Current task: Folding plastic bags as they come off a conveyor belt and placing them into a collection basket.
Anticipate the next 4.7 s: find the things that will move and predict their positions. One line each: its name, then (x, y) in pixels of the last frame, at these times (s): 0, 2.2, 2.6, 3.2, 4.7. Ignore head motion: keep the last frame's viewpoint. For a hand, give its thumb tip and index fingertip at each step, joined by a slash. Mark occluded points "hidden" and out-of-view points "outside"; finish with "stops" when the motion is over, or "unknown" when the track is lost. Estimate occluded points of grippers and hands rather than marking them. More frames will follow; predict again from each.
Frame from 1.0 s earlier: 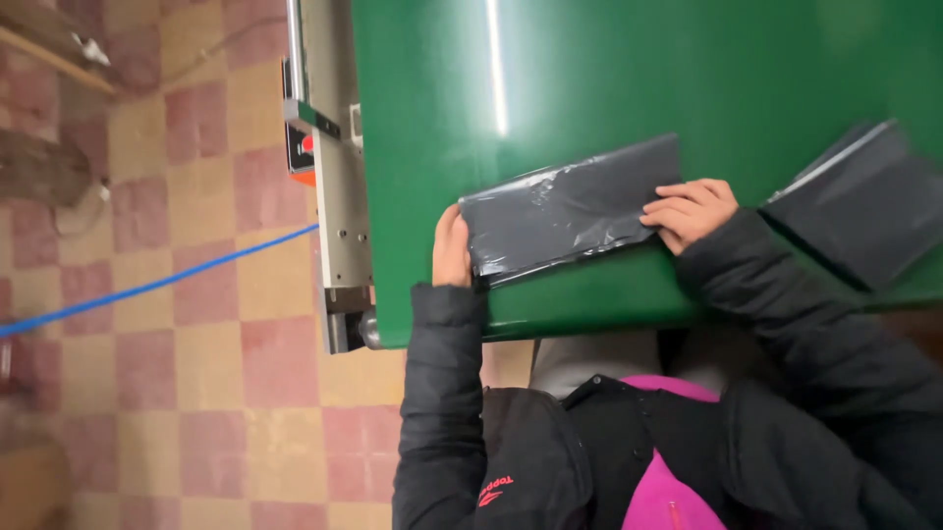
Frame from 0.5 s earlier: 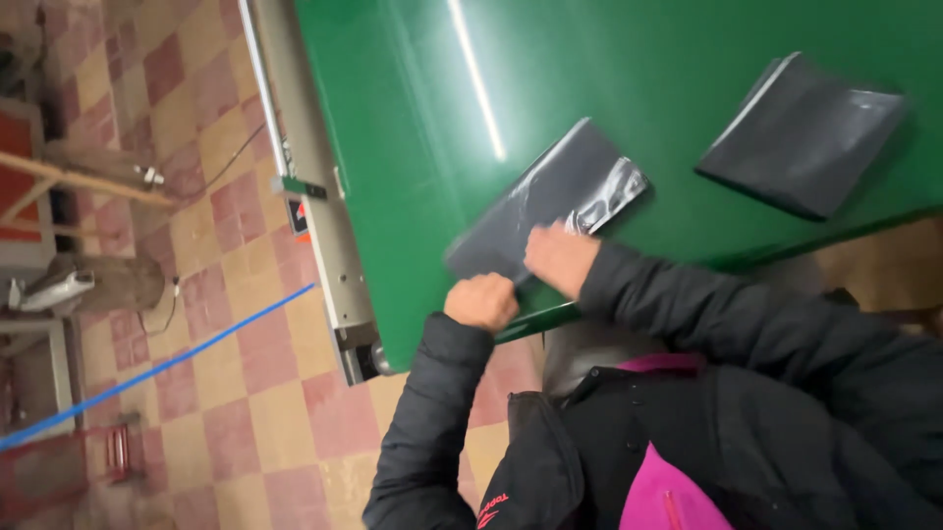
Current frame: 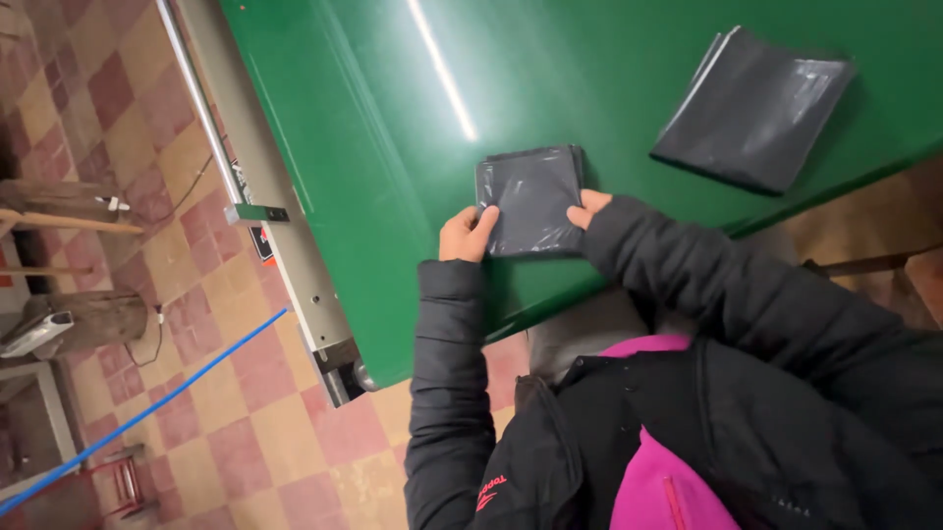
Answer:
black plastic bag: hidden outside outside (654, 92) (630, 105)
left hand: (488, 210)/(485, 218) (586, 187)/(575, 176) (674, 183)/(691, 139) (633, 200)/(633, 184) (521, 93)/(580, 83)

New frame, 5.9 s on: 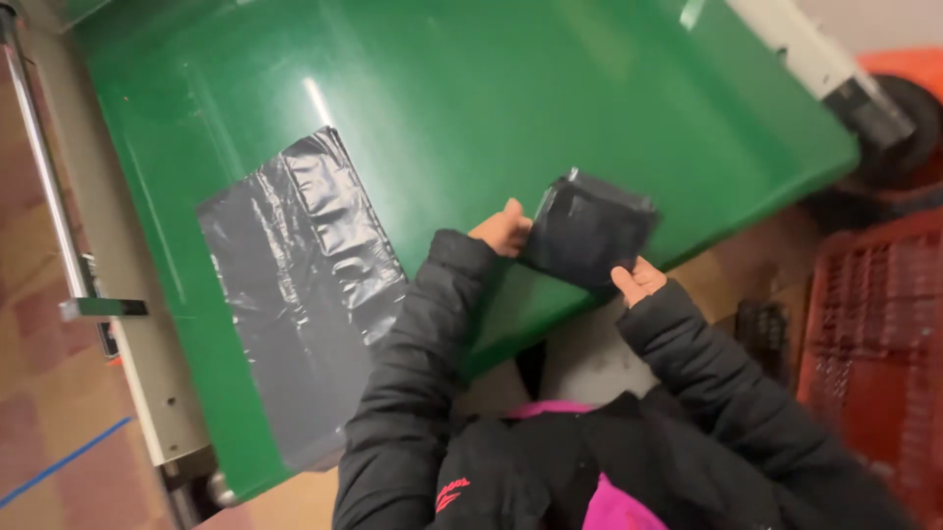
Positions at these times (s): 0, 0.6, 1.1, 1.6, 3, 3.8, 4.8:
black plastic bag: (589, 231) (605, 229) (618, 232) (599, 257) stops
black plastic bag: (302, 294) (302, 294) (337, 268) (342, 280) (397, 319) (387, 323) (428, 281)
left hand: (532, 211)/(543, 238) (565, 235)/(550, 228) (393, 390)/(395, 393) (303, 446)/(315, 441) (313, 363)/(293, 352) (280, 374)/(322, 346) (381, 292)/(379, 307)
right hand: (611, 274)/(600, 257) (582, 249)/(592, 241) (567, 251)/(569, 203) (455, 376)/(450, 389) (384, 243)/(373, 222) (432, 302)/(422, 306) (459, 292)/(462, 286)

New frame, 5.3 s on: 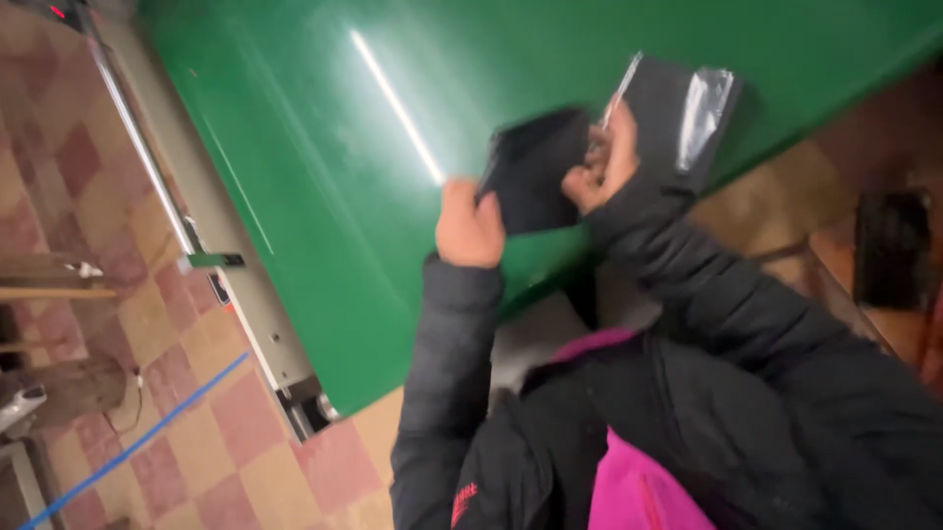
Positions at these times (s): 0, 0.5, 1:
black plastic bag: (675, 125) (659, 112) (814, 186)
black plastic bag: (538, 169) (655, 116) (812, 181)
left hand: (489, 188)/(477, 176) (628, 90)/(591, 84) (738, 197)/(748, 162)
right hand: (570, 171)/(608, 108) (684, 96)/(729, 47) (870, 188)/(853, 114)

